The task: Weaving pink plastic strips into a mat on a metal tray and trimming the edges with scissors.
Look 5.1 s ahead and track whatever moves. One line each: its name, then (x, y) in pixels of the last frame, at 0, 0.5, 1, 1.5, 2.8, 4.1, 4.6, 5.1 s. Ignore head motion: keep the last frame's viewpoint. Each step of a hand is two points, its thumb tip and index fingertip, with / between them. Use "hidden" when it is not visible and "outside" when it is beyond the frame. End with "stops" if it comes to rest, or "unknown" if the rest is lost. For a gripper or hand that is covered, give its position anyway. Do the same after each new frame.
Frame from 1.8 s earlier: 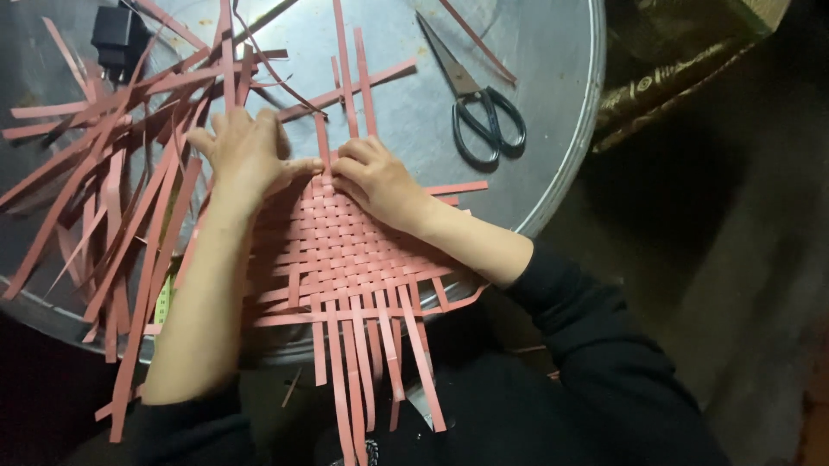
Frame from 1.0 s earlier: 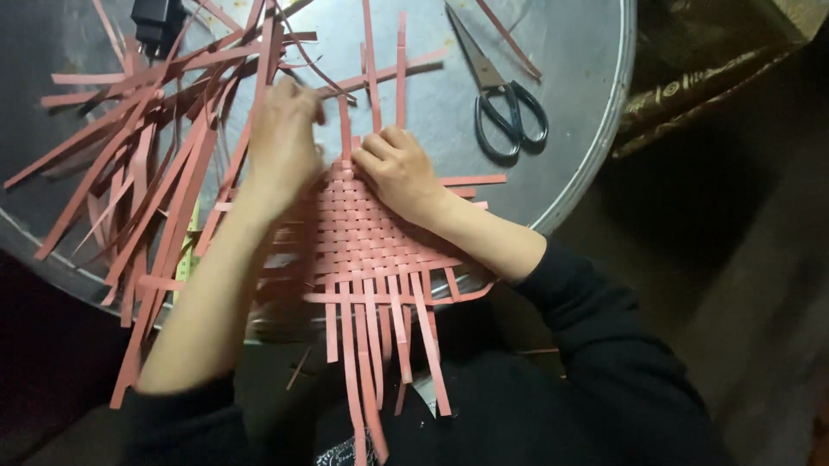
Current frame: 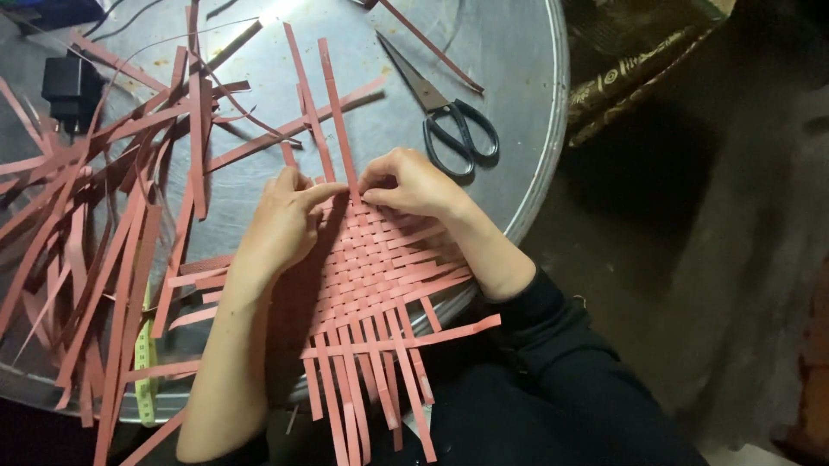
woven pink strip mat: (352, 265) (351, 271) (353, 274) (351, 278) (350, 282) stops
left hand: (321, 214)/(345, 193) (322, 209)/(339, 208) (340, 224)/(345, 203) (352, 236)/(344, 203) (348, 224)/(344, 216) stops
right hand: (365, 199)/(359, 197) (369, 203)/(361, 201) (360, 209)/(351, 198) (367, 220)/(368, 206) (352, 211)/(352, 207) (366, 214)/(353, 190) (364, 214)/(353, 207) (361, 218)/(355, 216)

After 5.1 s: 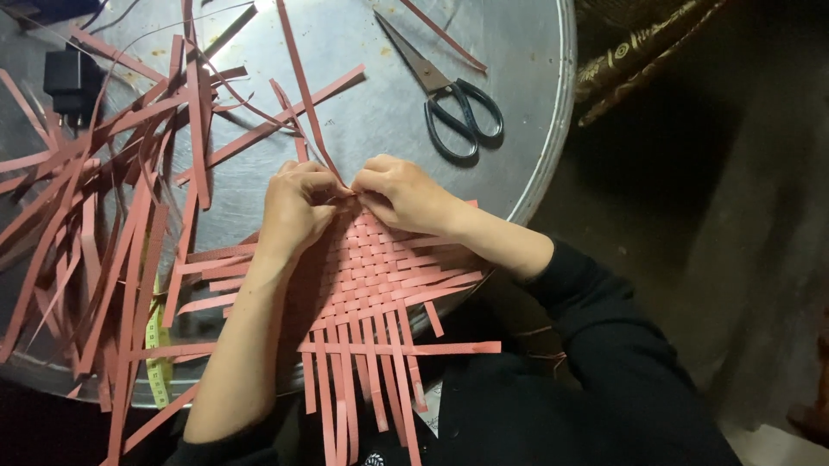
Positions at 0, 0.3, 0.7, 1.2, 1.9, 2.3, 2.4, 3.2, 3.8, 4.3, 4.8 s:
woven pink strip mat: (356, 268) (356, 268) (356, 268) (353, 268) (345, 265) (349, 265) (349, 267) (362, 266) (363, 266) (362, 267) (344, 256)
left hand: (344, 206)/(347, 198) (351, 207)/(347, 195) (356, 203)/(349, 185) (358, 204)/(301, 147) (319, 184)/(298, 197) (323, 190)/(301, 195) (327, 189)/(300, 196) (342, 205)/(342, 203) (360, 254)/(342, 206) (360, 255)/(339, 206) (345, 243)/(315, 192)
right hand: (363, 200)/(357, 198) (359, 198)/(353, 194) (365, 199)/(355, 197) (359, 195)/(349, 194) (354, 193)/(352, 191) (355, 193)/(357, 192) (357, 192)/(359, 191) (376, 182)/(373, 185) (459, 268)/(435, 263) (428, 274)/(404, 265) (377, 265)/(374, 270)

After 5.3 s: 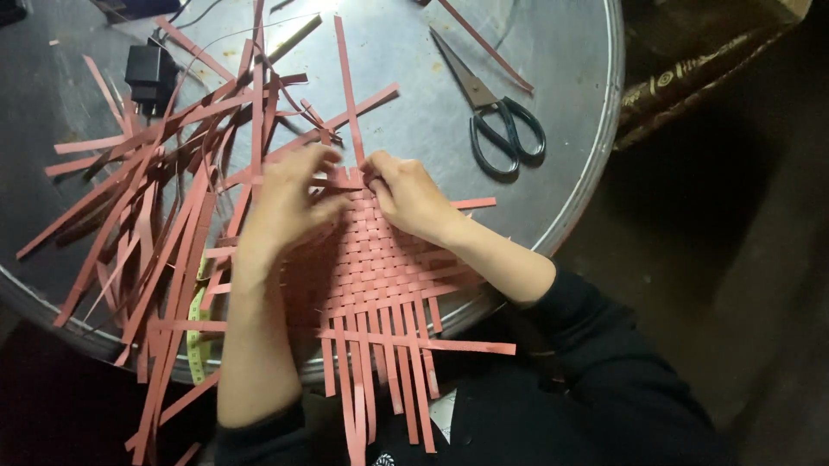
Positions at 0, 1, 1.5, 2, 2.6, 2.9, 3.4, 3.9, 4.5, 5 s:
left hand: (351, 208)/(342, 160) (245, 120)/(329, 130) (348, 195)/(352, 174) (330, 227)/(357, 202) (327, 187)/(336, 191) (327, 187)/(338, 184) (338, 210)/(339, 188) (333, 206)/(340, 192) (312, 269)/(312, 260) (333, 264)/(306, 251)
right hand: (375, 180)/(364, 174) (366, 166)/(368, 175) (364, 166)/(370, 177) (364, 183)/(358, 178) (365, 193)/(361, 170) (366, 193)/(351, 182) (361, 215)/(351, 184) (354, 214)/(346, 183) (350, 217)/(343, 192) (359, 203)/(353, 175)

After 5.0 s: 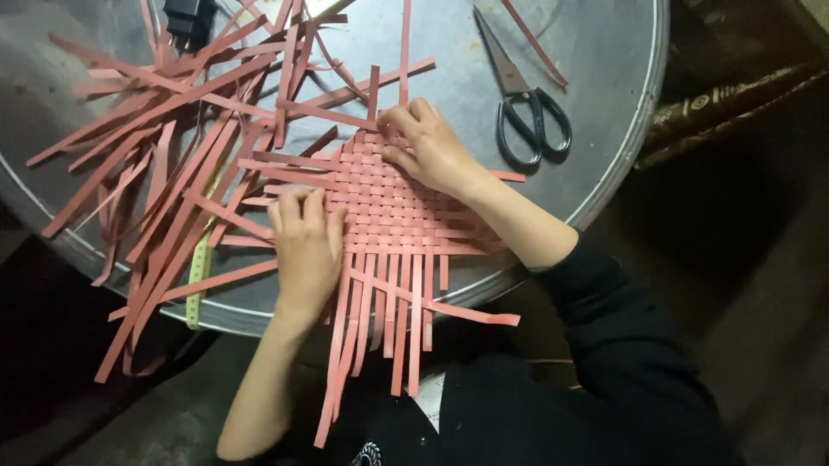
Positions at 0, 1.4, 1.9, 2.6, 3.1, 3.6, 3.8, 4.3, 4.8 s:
bunch of loose pink strips: (168, 140) (173, 118) (141, 79) (168, 44) (194, 14) (176, 44) stops
yellow measuring tape: (199, 265) (192, 272) (87, 229) hidden hidden hidden hidden hidden hidden
left hand: (347, 209)/(322, 192) (207, 235)/(191, 200) (67, 70)/(76, 31) outside (286, 52)/outside (364, 119)/(364, 99) (367, 118)/(358, 125) (372, 117)/(359, 120) (375, 122)/(362, 121)
right hand: (382, 155)/(379, 125) (385, 155)/(383, 126) (385, 149)/(385, 127) (387, 149)/(387, 128) (387, 144)/(387, 124) (387, 149)/(385, 118) (386, 148)/(382, 117) (387, 150)/(390, 122) (488, 92)/(487, 72)

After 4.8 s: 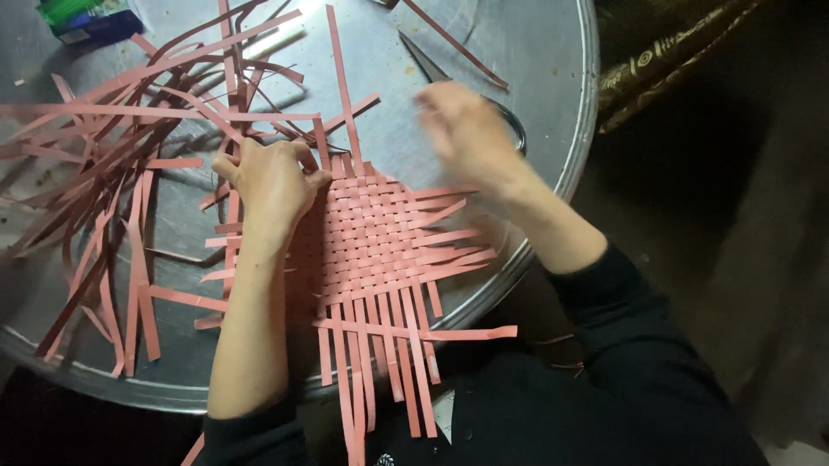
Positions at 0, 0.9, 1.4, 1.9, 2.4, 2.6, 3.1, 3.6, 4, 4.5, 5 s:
dark-handled scissors: (447, 85) (467, 114) (440, 225) (397, 257) (394, 250) stops
left hand: (327, 174)/(313, 177) (313, 175)/(317, 177) (306, 177)/(311, 182) (310, 178)/(316, 180) (311, 175)/(315, 182) (313, 177)/(312, 183) (313, 177)/(314, 183) (305, 182)/(313, 187) (310, 182)/(312, 185) (316, 186)/(318, 191) (303, 178)/(303, 181)
right hand: (424, 122)/(418, 103) (498, 158)/(503, 141) (468, 228)/(471, 271) (413, 238)/(424, 295) (405, 234)/(415, 292) (401, 232)/(413, 292) (399, 233)/(417, 290) (392, 238)/(421, 290) (395, 229)/(416, 289) (381, 244)/(419, 286) (389, 254)/(419, 289)

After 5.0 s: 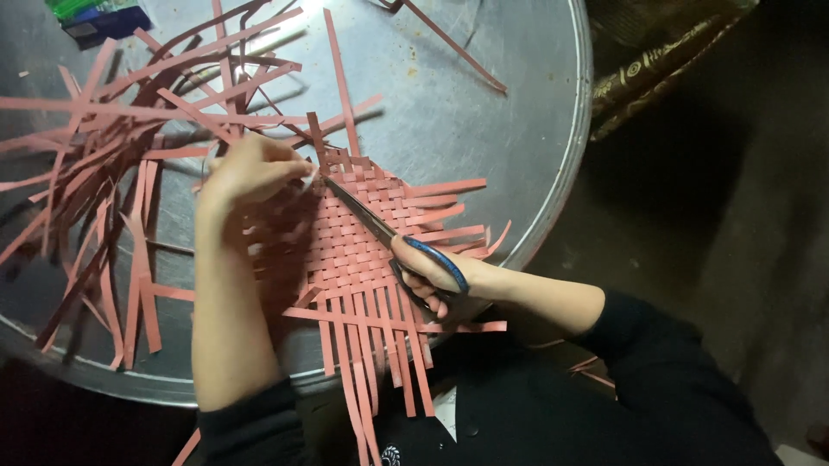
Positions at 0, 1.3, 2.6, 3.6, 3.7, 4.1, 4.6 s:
dark-handled scissors: (395, 242) (471, 124) (468, 113) stops
left hand: (309, 174)/(308, 177) (320, 188)/(324, 160) (309, 181)/(329, 172) (330, 180)/(333, 157) (332, 177)/(325, 152) (340, 202)/(342, 183) (343, 205)/(341, 180)
right hand: (391, 249)/(420, 284) (471, 145)/(491, 129) (368, 169)/(344, 155) (346, 181)/(341, 176) (345, 185)/(342, 178) (348, 195)/(345, 158) (386, 194)/(375, 180)

